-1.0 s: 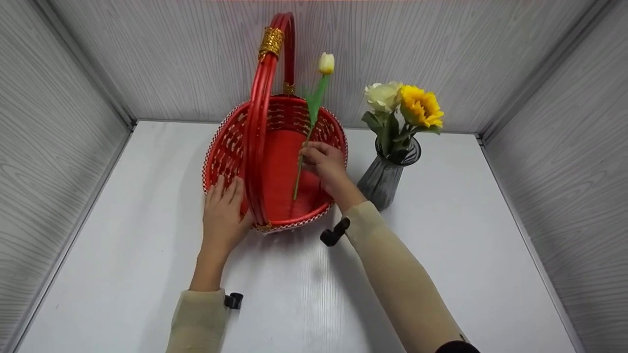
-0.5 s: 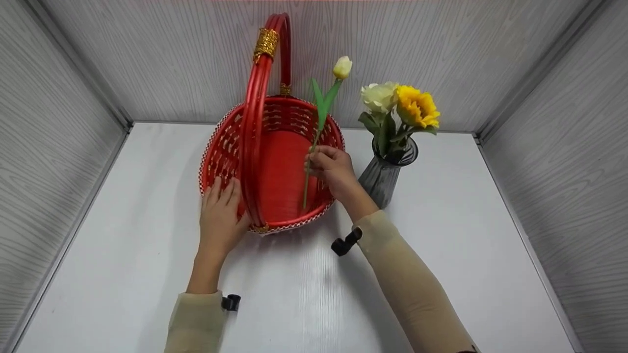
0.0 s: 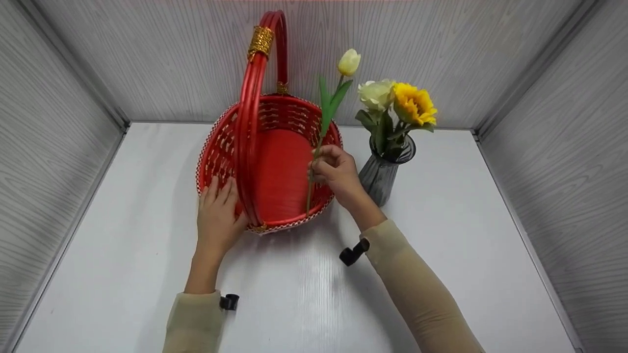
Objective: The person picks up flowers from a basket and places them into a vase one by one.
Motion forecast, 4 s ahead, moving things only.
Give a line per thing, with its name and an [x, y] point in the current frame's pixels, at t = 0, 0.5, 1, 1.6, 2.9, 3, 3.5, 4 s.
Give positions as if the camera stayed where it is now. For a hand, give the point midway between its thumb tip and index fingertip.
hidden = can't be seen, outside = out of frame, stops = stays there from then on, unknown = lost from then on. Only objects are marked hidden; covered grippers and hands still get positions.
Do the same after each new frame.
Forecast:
pale yellow tulip: [325, 126] [328, 125] [345, 126] [402, 136] [487, 118] [493, 114] [507, 111] [462, 115]
right hand: [308, 155] [317, 153] [330, 158] [369, 158] [441, 128] [447, 124] [458, 119] [425, 127]

